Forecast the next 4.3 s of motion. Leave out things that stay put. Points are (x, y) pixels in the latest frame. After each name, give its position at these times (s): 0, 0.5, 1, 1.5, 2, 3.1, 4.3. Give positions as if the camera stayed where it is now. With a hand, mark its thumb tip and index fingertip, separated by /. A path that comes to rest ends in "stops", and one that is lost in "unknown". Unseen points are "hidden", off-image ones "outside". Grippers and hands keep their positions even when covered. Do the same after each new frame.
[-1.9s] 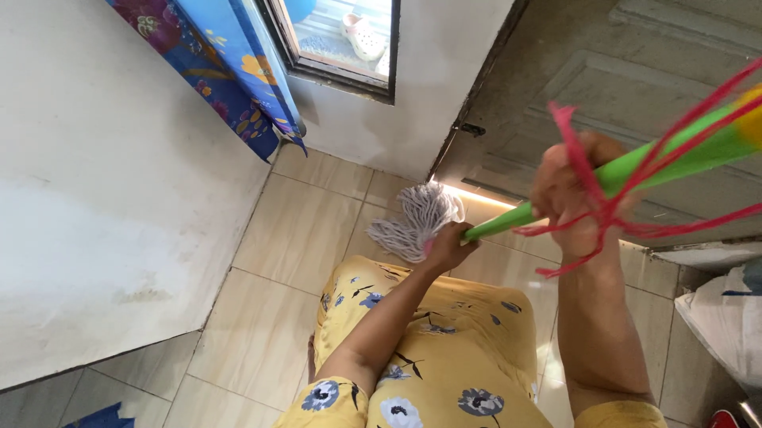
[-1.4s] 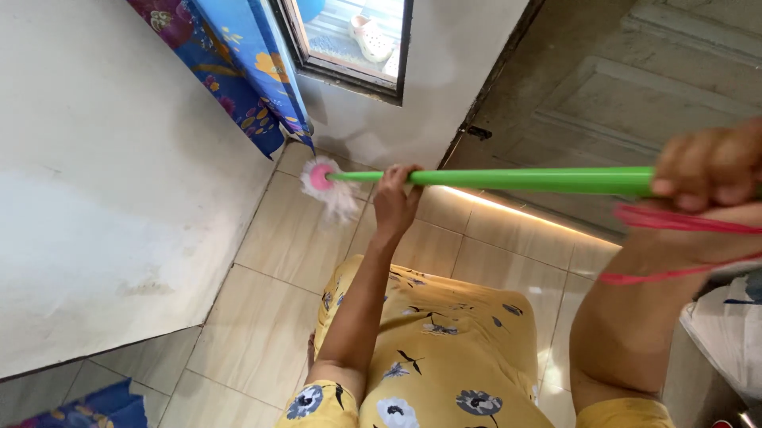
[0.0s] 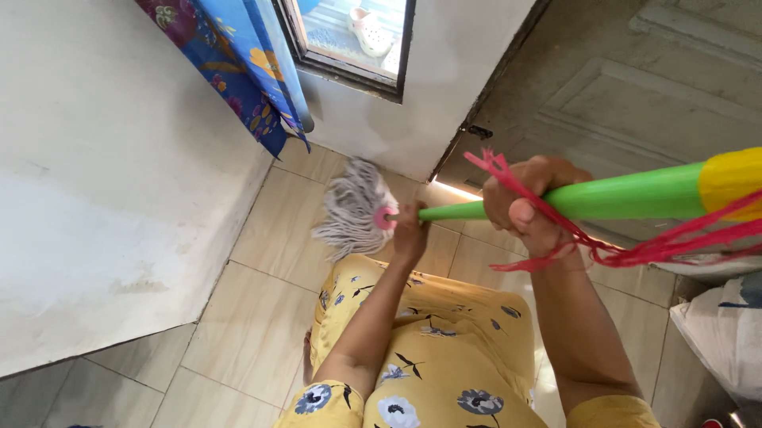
string mop with green handle: (452, 212) (432, 188) (472, 211) (473, 197) (423, 219) (489, 227) (492, 204)
left hand: (430, 216)/(424, 208) (418, 198)/(410, 192) (480, 225)/(473, 213) (461, 231)/(457, 213) (415, 227)/(407, 220) (473, 231)/(467, 219) (473, 209)/(459, 197)
right hand: (514, 205)/(528, 210) (508, 119)/(488, 142) (454, 132)/(472, 134) (512, 150)/(485, 156) (503, 186)/(478, 187) (544, 203)/(548, 216) (681, 190)/(667, 172)

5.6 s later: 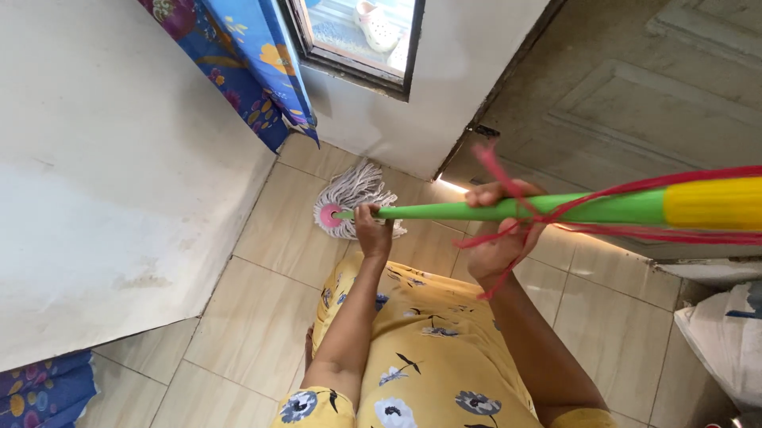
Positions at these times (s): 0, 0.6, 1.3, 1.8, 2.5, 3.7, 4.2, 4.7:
string mop with green handle: (417, 212) (450, 209) (503, 246) (473, 219) (501, 240) (437, 217) (506, 235) (501, 245)
left hand: (391, 208)/(377, 208) (425, 208)/(424, 195) (487, 249)/(480, 235) (444, 214)/(440, 200) (475, 243)/(471, 228) (419, 210)/(411, 191) (497, 247)/(493, 227) (483, 263)/(474, 252)
right hand: (515, 223)/(516, 189) (511, 210)/(557, 189) (593, 281)/(578, 264) (719, 274)/(674, 261) (674, 231)/(656, 230) (479, 228)/(482, 235) (530, 205)/(536, 212) (547, 196)/(558, 188)

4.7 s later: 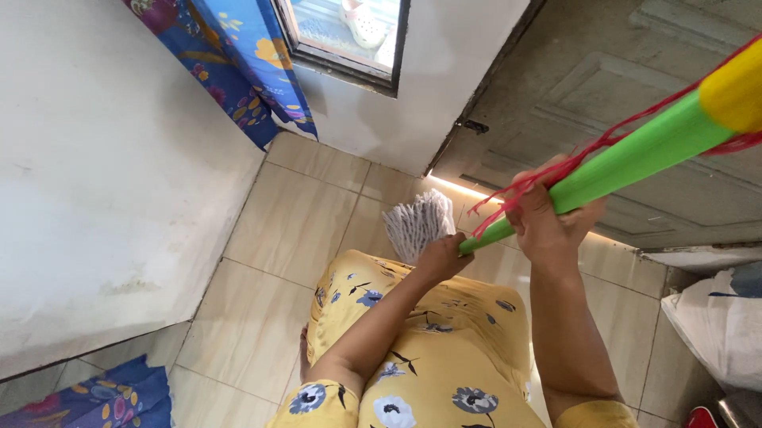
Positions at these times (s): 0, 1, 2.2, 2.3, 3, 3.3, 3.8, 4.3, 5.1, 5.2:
string mop with green handle: (488, 235) (398, 222) (469, 222) (451, 219) (429, 210) (466, 218) (412, 179) (402, 178) (408, 179) (419, 173)
left hand: (472, 254)/(463, 243) (381, 223)/(373, 221) (453, 235)/(450, 220) (437, 228)/(430, 218) (411, 216)/(402, 211) (453, 247)/(445, 224) (403, 131)/(430, 83) (424, 120)/(415, 130) (466, 159)/(446, 150) (481, 153)/(461, 145)
right hand: (529, 183)/(540, 175) (454, 197)/(465, 209) (520, 186)/(543, 178) (511, 186)/(532, 188) (482, 161)/(498, 177) (502, 149)/(509, 155) (396, 188)/(408, 156) (388, 215)/(400, 187) (371, 201)/(379, 179) (387, 194)/(399, 170)

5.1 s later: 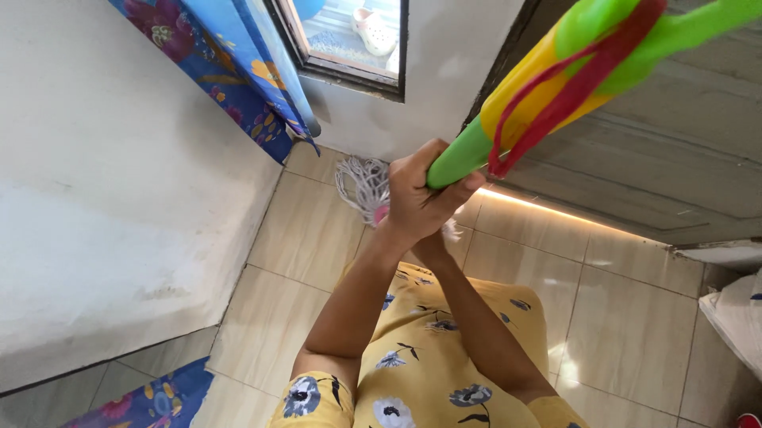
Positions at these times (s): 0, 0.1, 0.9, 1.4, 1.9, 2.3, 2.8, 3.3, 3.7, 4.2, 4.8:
string mop with green handle: (429, 196) (439, 190) (451, 171) (428, 161) (461, 182) (429, 186) (411, 178) (430, 191) (475, 193) (490, 192) (453, 179)
left hand: (482, 178)/(463, 169) (496, 171)/(477, 163) (540, 97)/(521, 79) (690, 107)/(621, 72) (514, 91)/(505, 82) (441, 113)/(431, 108) (452, 126)/(430, 114) (448, 107)/(446, 99) (466, 148)/(470, 163) (513, 160)/(505, 171) (500, 157)/(486, 140)
right hand: (394, 217)/(401, 195) (409, 210)/(420, 186) (408, 204)/(410, 192) (404, 171)/(413, 148) (448, 200)/(457, 182) (424, 204)/(433, 178) (411, 209)/(421, 189) (428, 211)/(440, 202) (470, 208)/(483, 197) (485, 210)/(497, 197) (430, 200)/(438, 186)

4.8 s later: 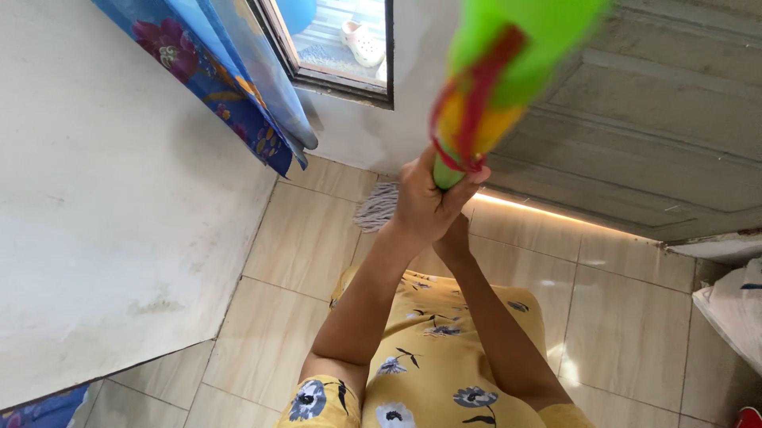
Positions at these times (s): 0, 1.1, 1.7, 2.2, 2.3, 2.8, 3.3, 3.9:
string mop with green handle: (444, 190) (422, 188) (442, 192) (444, 198) (441, 198) (424, 203) (429, 196) (479, 206)
left hand: (485, 171)/(471, 154) (474, 182)/(451, 167) (473, 182)/(468, 170) (475, 166)/(466, 177) (482, 169)/(473, 164) (472, 178)/(447, 176) (478, 195)/(461, 171) (493, 189)/(493, 181)
right hand: (423, 211)/(431, 196) (391, 197)/(385, 188) (427, 207)/(438, 189) (433, 241)/(438, 222) (426, 244)/(430, 238) (386, 236)/(388, 219) (400, 221)/(408, 197) (476, 227)/(485, 208)

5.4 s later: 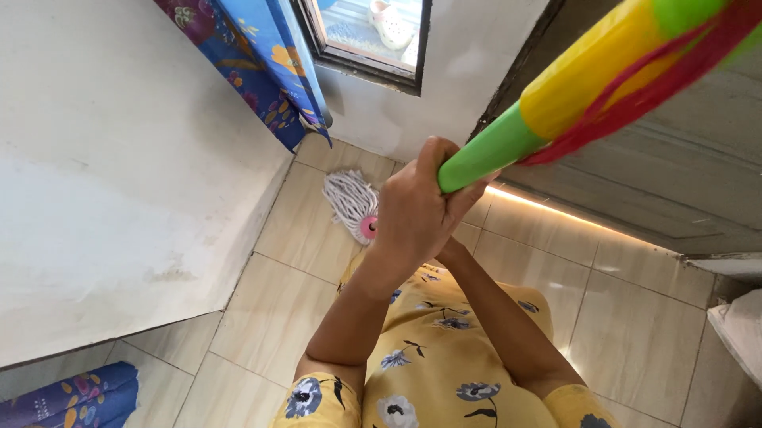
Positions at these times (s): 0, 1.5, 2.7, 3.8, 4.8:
string mop with green handle: (435, 193) (485, 195) (437, 179) (426, 186) (490, 186)
left hand: (491, 176)/(457, 158) (542, 179)/(507, 162) (483, 171)/(460, 151) (628, 133)/(573, 97) (572, 123)/(540, 121)
right hand: (400, 217)/(388, 208) (447, 210)/(459, 184) (409, 207)/(414, 181) (417, 198)/(420, 181) (474, 206)/(481, 192)

